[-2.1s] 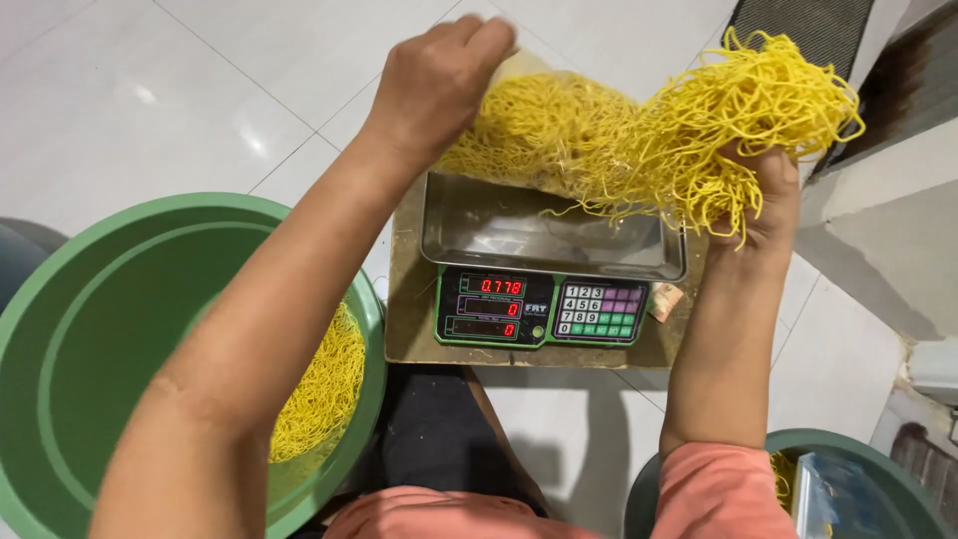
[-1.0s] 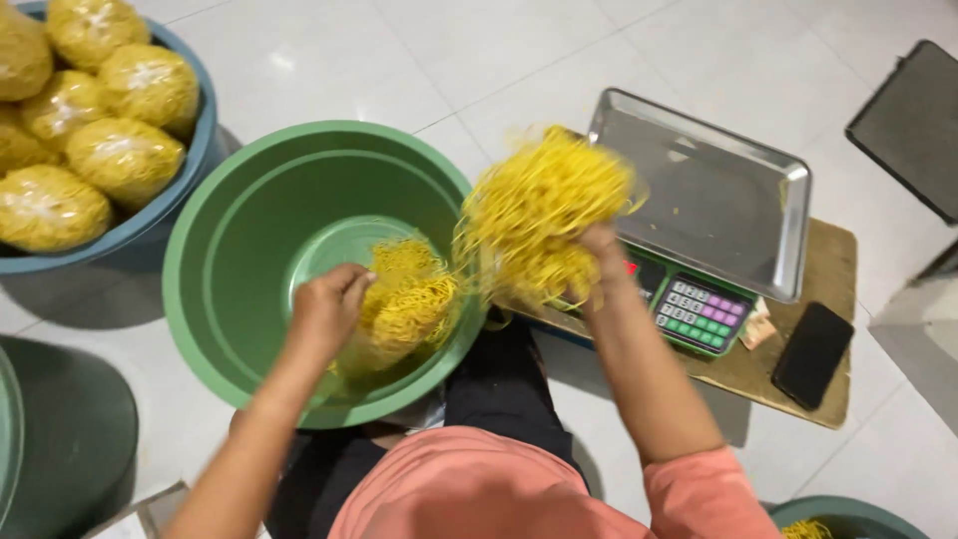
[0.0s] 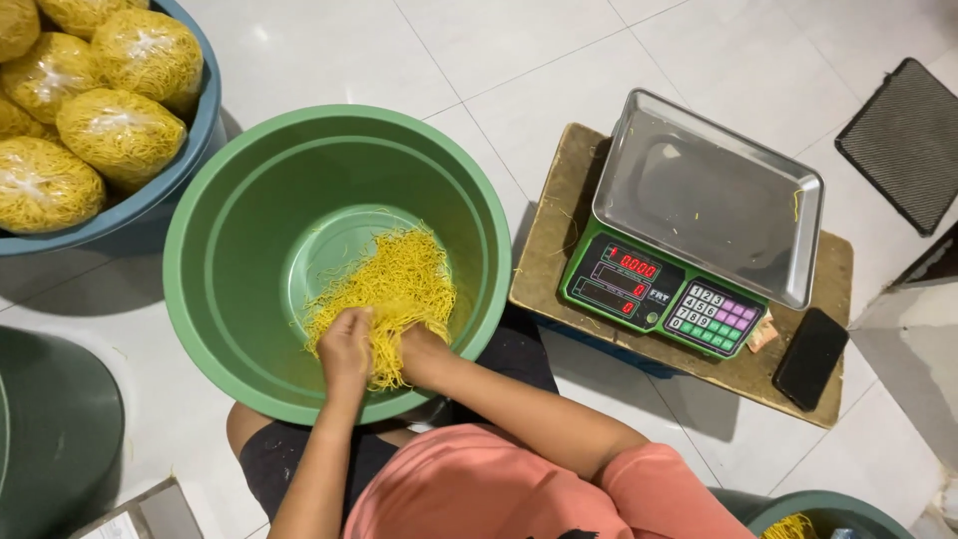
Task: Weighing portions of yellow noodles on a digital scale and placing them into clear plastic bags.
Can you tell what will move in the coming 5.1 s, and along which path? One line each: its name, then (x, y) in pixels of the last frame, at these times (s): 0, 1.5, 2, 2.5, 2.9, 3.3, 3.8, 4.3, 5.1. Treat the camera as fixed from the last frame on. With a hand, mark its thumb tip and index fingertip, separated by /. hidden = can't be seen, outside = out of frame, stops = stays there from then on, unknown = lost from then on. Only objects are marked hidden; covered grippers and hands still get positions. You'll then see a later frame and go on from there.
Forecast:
clear plastic bag of yellow noodles: (386, 347) (397, 363) (395, 367) (375, 363) (376, 369) stops
left hand: (362, 315)/(371, 325) (352, 339)/(368, 342) (356, 343)/(364, 346) (330, 329)/(335, 318) (343, 377)/(320, 362) (335, 387)/(328, 360) (352, 394)/(335, 354) (344, 395)/(325, 354) (353, 399)/(335, 352)
right hand: (398, 368)/(398, 322) (422, 346)/(419, 338) (408, 347)/(413, 323) (410, 349)/(403, 337) (419, 356)/(408, 343) (430, 355)/(409, 327) (393, 396)/(394, 387) (404, 390)/(399, 384) (391, 394)/(404, 390)

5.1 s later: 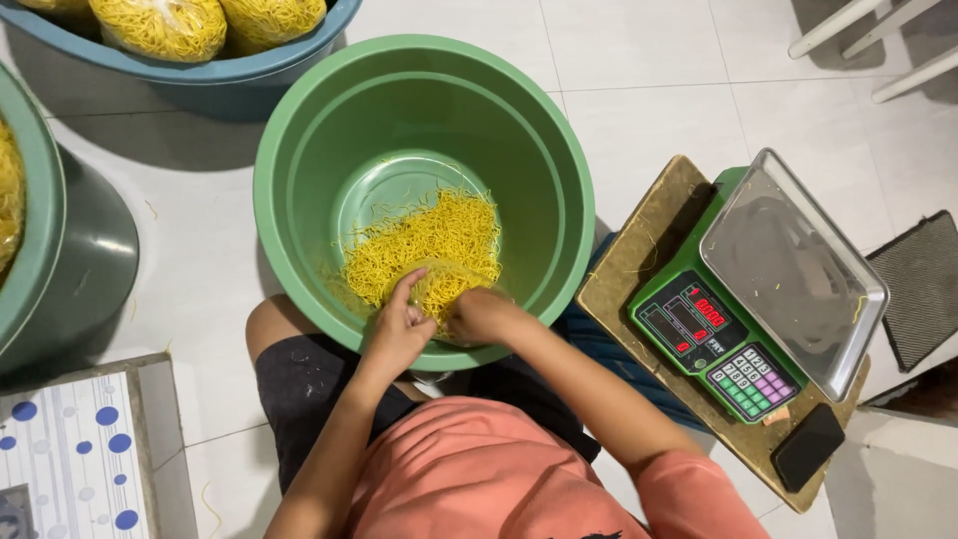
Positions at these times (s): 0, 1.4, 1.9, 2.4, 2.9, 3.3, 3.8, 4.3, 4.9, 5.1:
clear plastic bag of yellow noodles: (440, 301) (464, 293) (455, 293) (435, 272) (435, 264) (444, 259) (463, 272) (453, 273) (679, 331) (694, 362)
left hand: (425, 320)/(419, 269) (425, 291)/(432, 265) (419, 313)/(421, 266) (442, 304)/(434, 312) (443, 287)/(424, 299) (446, 292)/(442, 303) (463, 341)/(455, 325) (406, 280)/(401, 288) (602, 349)/(602, 351) (627, 405)/(629, 375)
right hand: (448, 329)/(456, 329) (505, 329)/(488, 321) (499, 294)/(494, 292) (480, 297)/(478, 302) (458, 298)/(458, 304) (492, 297)/(485, 300) (514, 324)/(479, 307) (510, 276)/(503, 282) (764, 370)/(754, 356) (780, 419)/(764, 403)

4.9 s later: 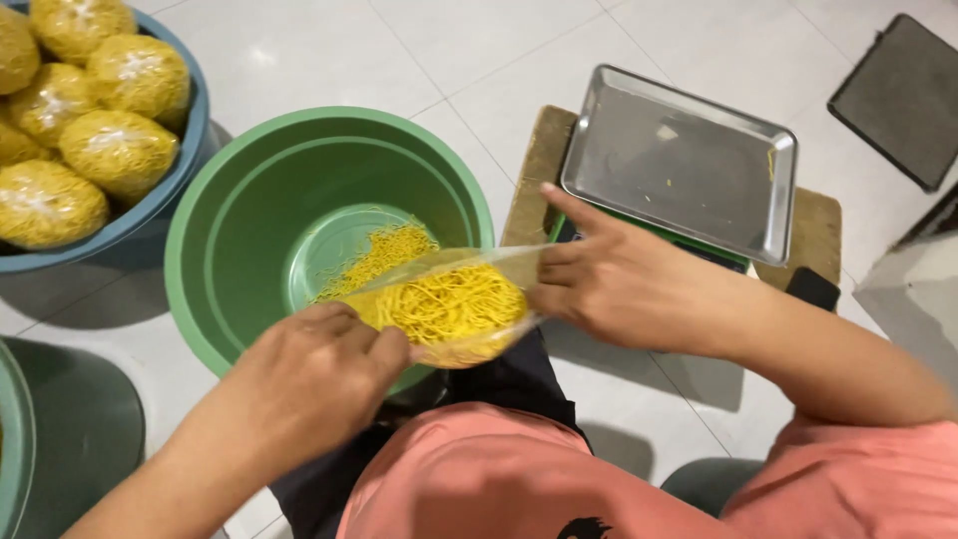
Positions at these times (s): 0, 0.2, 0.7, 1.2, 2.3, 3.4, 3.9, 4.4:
clear plastic bag of yellow noodles: (449, 310) (509, 324) (533, 342) (527, 346) (511, 353) (511, 359) (531, 359) (523, 347)
left hand: (381, 359)/(374, 363) (462, 392)/(446, 365) (493, 373)/(483, 375) (517, 333)/(490, 343) (503, 329)/(501, 349) (506, 377)/(500, 386) (514, 399)/(519, 346) (511, 357)/(506, 362)
right hand: (558, 305)/(547, 296) (620, 339)/(601, 330) (596, 376)/(608, 378) (560, 319)/(574, 347) (508, 387)/(539, 365) (525, 393)/(537, 371) (524, 369)/(537, 380) (533, 373)/(531, 356)

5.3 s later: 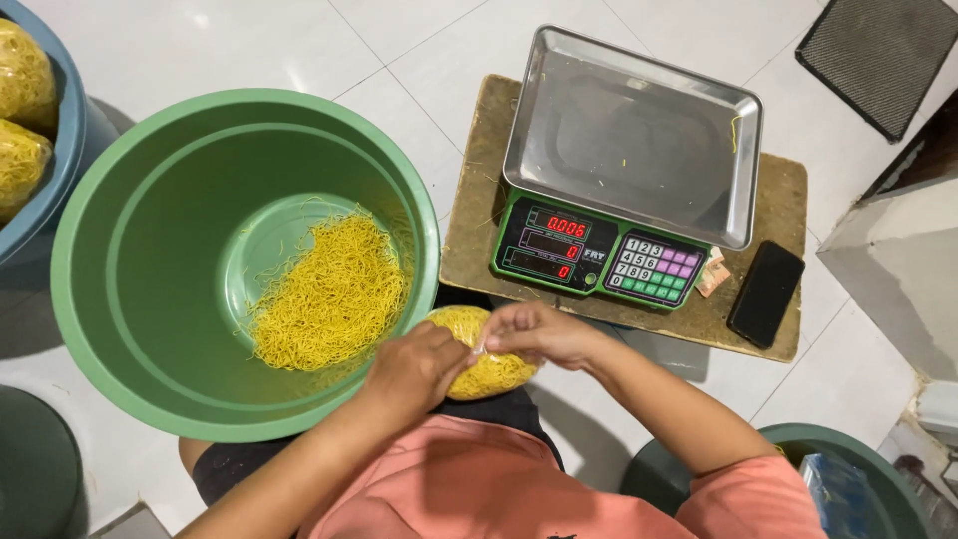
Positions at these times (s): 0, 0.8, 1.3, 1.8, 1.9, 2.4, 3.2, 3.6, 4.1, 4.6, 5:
clear plastic bag of yellow noodles: (479, 353) (459, 337) (440, 345) (457, 349) (458, 351) (474, 371) (470, 370) (471, 381) (460, 372) (456, 371) (467, 375)
left hand: (470, 356)/(458, 359) (458, 324)/(454, 326) (397, 281)/(381, 248) (447, 313)/(453, 301) (454, 312)/(462, 304) (470, 344)/(484, 338) (453, 324)/(479, 322) (474, 362)/(476, 356) (481, 338)/(487, 335) (470, 328)/(484, 327) (487, 358)/(476, 350)
right hand: (492, 343)/(481, 330) (467, 315)/(462, 322) (468, 317)/(463, 328) (476, 311)/(468, 302) (482, 308)/(473, 295) (508, 311)/(494, 303) (495, 312)/(489, 317) (469, 340)/(470, 330) (473, 354)/(495, 359) (489, 350)/(486, 344) (489, 322)/(482, 323)

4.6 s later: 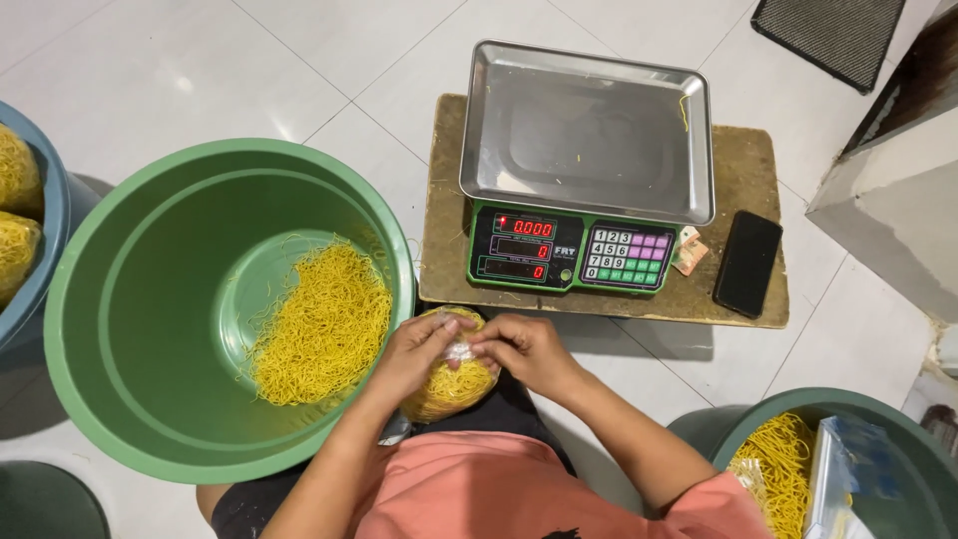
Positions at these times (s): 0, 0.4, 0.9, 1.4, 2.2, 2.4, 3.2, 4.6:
clear plastic bag of yellow noodles: (449, 368) (460, 371) (469, 372) (459, 368) (465, 361) (464, 364) (452, 343) (351, 425)
left hand: (457, 326)/(471, 324) (476, 351)/(465, 346) (462, 364)/(461, 364) (450, 356)/(445, 364) (468, 359)/(458, 362) (467, 358)/(457, 369) (435, 334)/(422, 346) (332, 459)/(329, 468)
right hand: (477, 344)/(474, 338) (474, 317)/(468, 319) (464, 334)/(457, 334) (464, 378)/(450, 353) (468, 388)/(464, 375) (460, 386)/(471, 356) (487, 364)/(502, 386) (384, 413)/(404, 421)

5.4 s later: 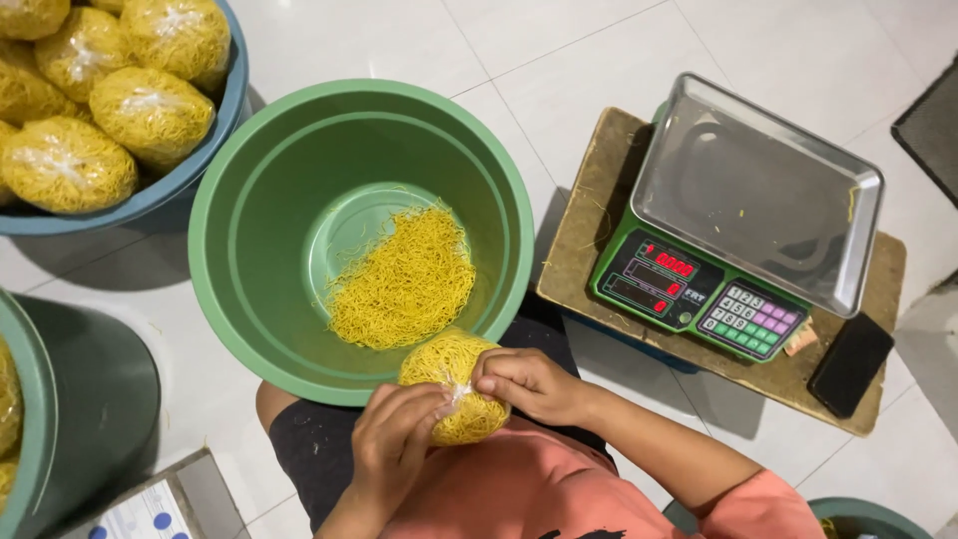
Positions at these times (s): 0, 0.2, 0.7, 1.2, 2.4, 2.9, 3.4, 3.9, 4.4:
clear plastic bag of yellow noodles: (454, 388) (459, 383) (463, 412) (454, 404) (443, 409) (450, 413) (442, 420) (432, 419) (434, 414)
left hand: (441, 410)/(446, 399) (453, 398)/(459, 391) (452, 400)/(454, 390) (455, 383)/(451, 383) (439, 388)/(438, 386) (439, 381)/(440, 383) (438, 381)/(436, 386) (433, 379)/(431, 397) (419, 386)/(412, 395)
right hand: (483, 383)/(497, 398) (488, 371)/(494, 390) (449, 392)/(470, 399) (462, 392)/(463, 373) (454, 391)/(436, 377) (450, 382)/(447, 388) (434, 405)/(448, 388) (427, 399)/(457, 391) (439, 418)/(465, 433)

